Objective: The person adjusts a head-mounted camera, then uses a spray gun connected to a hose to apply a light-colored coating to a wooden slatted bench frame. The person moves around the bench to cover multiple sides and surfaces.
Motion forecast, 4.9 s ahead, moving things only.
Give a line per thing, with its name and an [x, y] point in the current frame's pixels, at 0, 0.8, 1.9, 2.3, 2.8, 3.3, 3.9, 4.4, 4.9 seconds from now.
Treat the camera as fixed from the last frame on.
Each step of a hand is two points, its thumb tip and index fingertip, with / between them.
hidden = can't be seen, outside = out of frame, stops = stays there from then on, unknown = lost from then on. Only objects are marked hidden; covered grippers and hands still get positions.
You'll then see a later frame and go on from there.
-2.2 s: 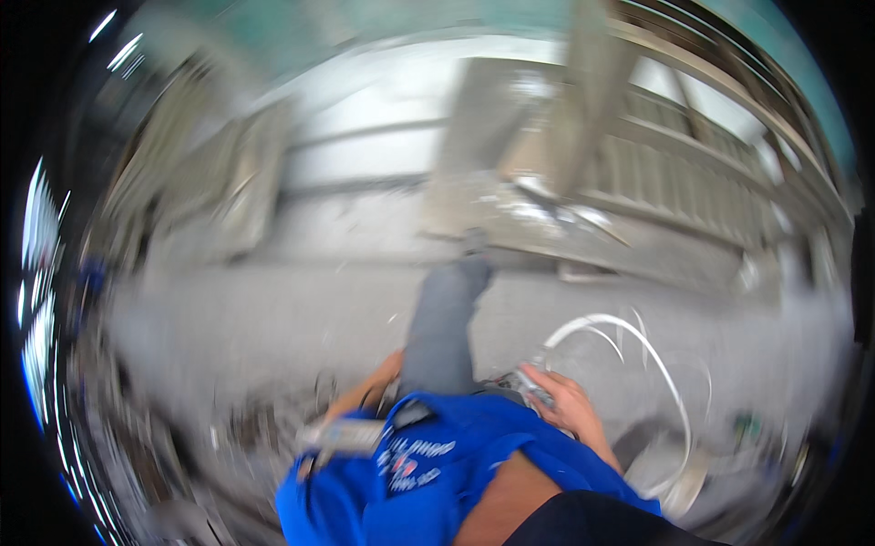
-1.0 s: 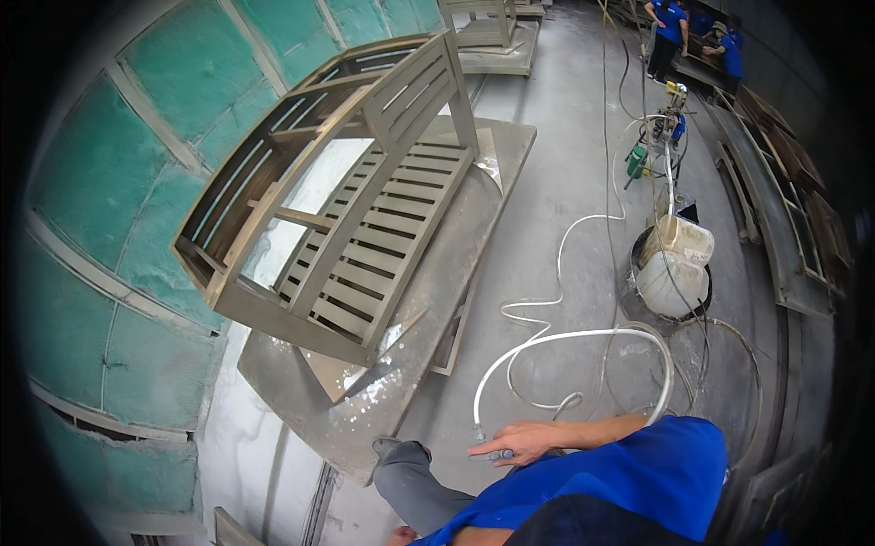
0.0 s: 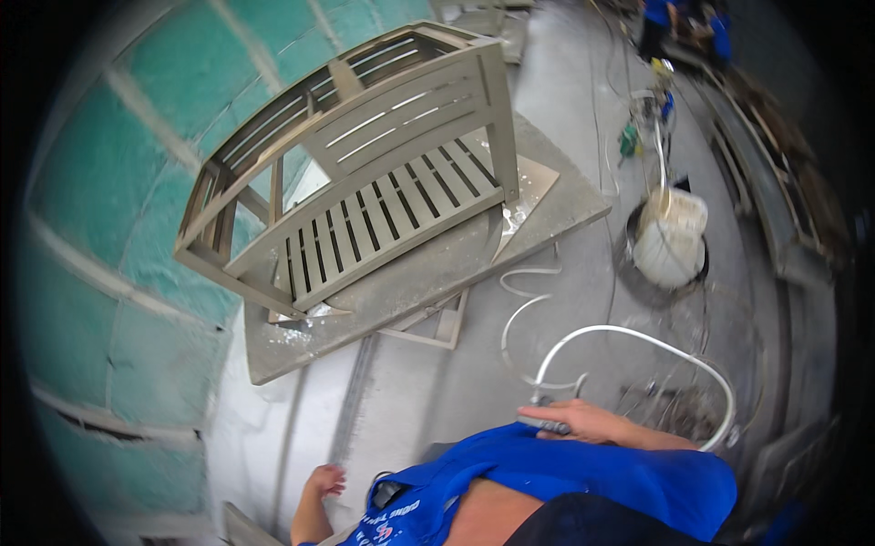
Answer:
metal spray gun: [544, 420] [592, 504] [674, 301] [636, 305] [663, 286] [661, 256] [663, 272] [672, 229] [670, 208]
white spray hose: [656, 341] [660, 506] [686, 197] [635, 207] [654, 191] [664, 184] [676, 194] [661, 166] [668, 150]
wooden slatted bench frame: [362, 177] [363, 221] [428, 270] [441, 260] [417, 273] [373, 269] [391, 264] [511, 203] [513, 169]
gray rectangular turntable platform: [410, 259] [460, 267] [504, 297] [507, 305] [495, 323] [467, 313] [469, 332] [493, 282] [493, 244]
left hand: [343, 471]/[342, 474] [554, 432]/[551, 428] [571, 529]/[572, 528] [575, 514]/[572, 517] [515, 530]/[512, 532] [593, 523]/[590, 528] [526, 449]/[524, 456] [688, 392]/[689, 412] [744, 388]/[736, 387]
right hand: [539, 434]/[519, 405] [585, 514]/[595, 489] [688, 311]/[658, 301] [649, 313]/[617, 305] [676, 294]/[645, 292] [668, 268]/[641, 255] [672, 282]/[645, 270] [679, 238]/[658, 230] [678, 215]/[657, 209]

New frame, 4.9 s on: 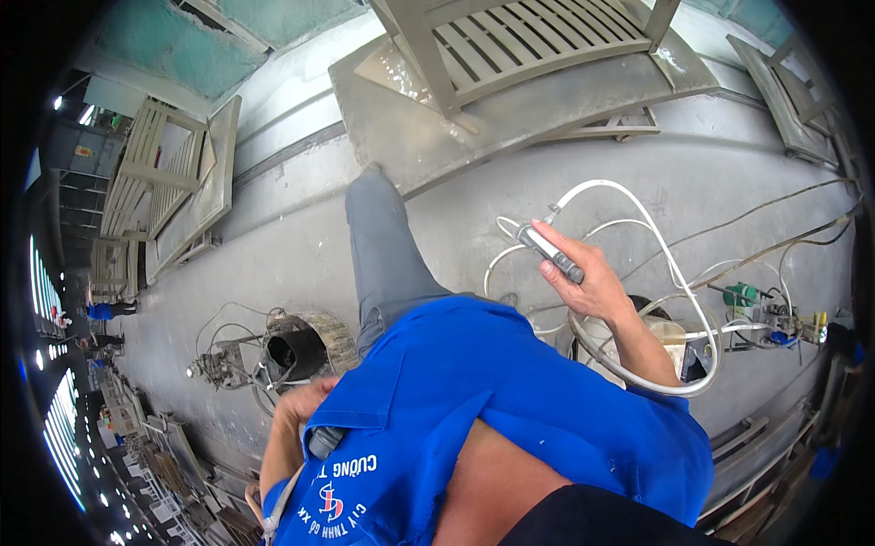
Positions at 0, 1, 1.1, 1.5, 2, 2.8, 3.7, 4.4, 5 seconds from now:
metal spray gun: [548, 251] [570, 198] [582, 186] [441, 67] outside [599, 26] [691, 119] [643, 81] [562, 77]
white spray hose: [663, 246] [626, 234] [621, 237] [625, 146] [646, 155] [708, 167] [653, 155] [728, 156] [621, 143]
wooden slatted bench frame: [526, 41] outside stops
gray rectangular turntable platform: [506, 96] [544, 95] stops
left hand: [346, 396]/[358, 391] [500, 311]/[532, 298] [505, 319]/[534, 312] [516, 254]/[529, 249] [494, 198]/[498, 191] [574, 167]/[573, 169] [584, 101]/[583, 101] [635, 124]/[632, 124] [570, 144]/[564, 143]
right hand: [541, 268]/[535, 224] [553, 210]/[573, 172] [565, 195]/[584, 159] [437, 102]/[439, 46] outside [608, 35]/[595, 14] [699, 108]/[696, 111] [640, 83]/[636, 70] [558, 71]/[552, 74]

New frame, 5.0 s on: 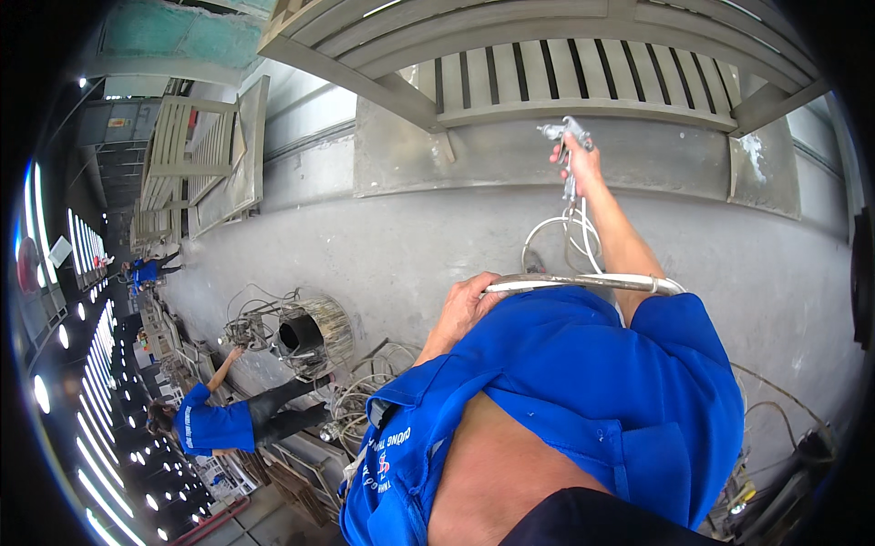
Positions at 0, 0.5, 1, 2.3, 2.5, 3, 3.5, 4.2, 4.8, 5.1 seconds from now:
metal spray gun: [569, 139] [573, 165] [546, 176] hidden hidden outside hidden hidden hidden outside
white spray hose: [595, 281] [591, 305] [590, 317] [723, 91] [759, 115] [741, 64] [688, 44] [629, 168] [663, 235] [630, 203]
left hand: [504, 295]/[502, 286] [499, 296]/[500, 285] [504, 296]/[506, 284] [500, 181]/[496, 156] [518, 162]/[522, 131] [524, 157]/[531, 124] [485, 162]/[487, 129] [449, 155]/[451, 124] [466, 161]/[471, 130] [447, 164]/[445, 141]
right hand: [563, 134]/[558, 130] [569, 158]/[567, 160] [539, 184]/[542, 162] unknown

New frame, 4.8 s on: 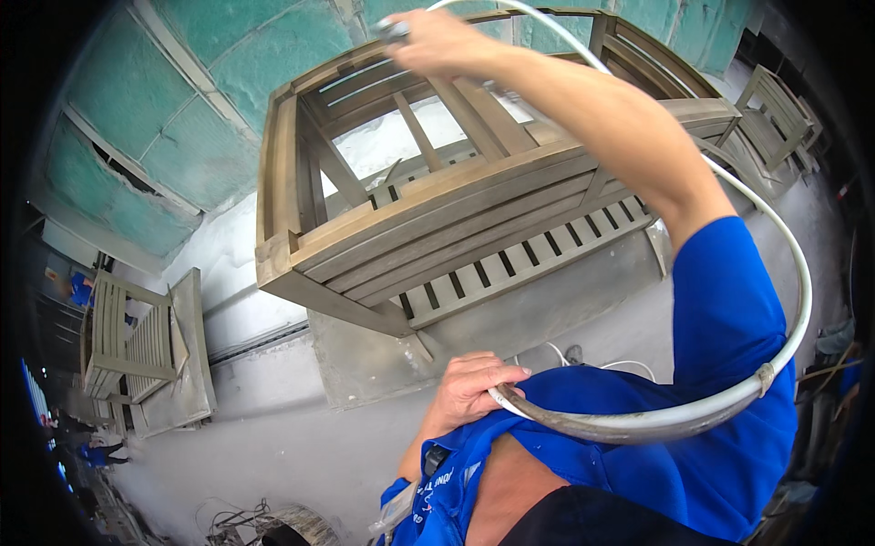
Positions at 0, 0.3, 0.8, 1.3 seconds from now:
metal spray gun: [396, 33] [345, 42] [615, 8] [633, 21]
white spray hose: [718, 407] [691, 397] [742, 365] [779, 273]
left hand: [526, 398]/[526, 372] [501, 403]/[500, 386] [562, 385]/[562, 358] [669, 333]/[665, 310]
right hand: [398, 47]/[384, 31] [348, 58]/[363, 58] [612, 13]/[611, 25] [630, 28]/[623, 28]

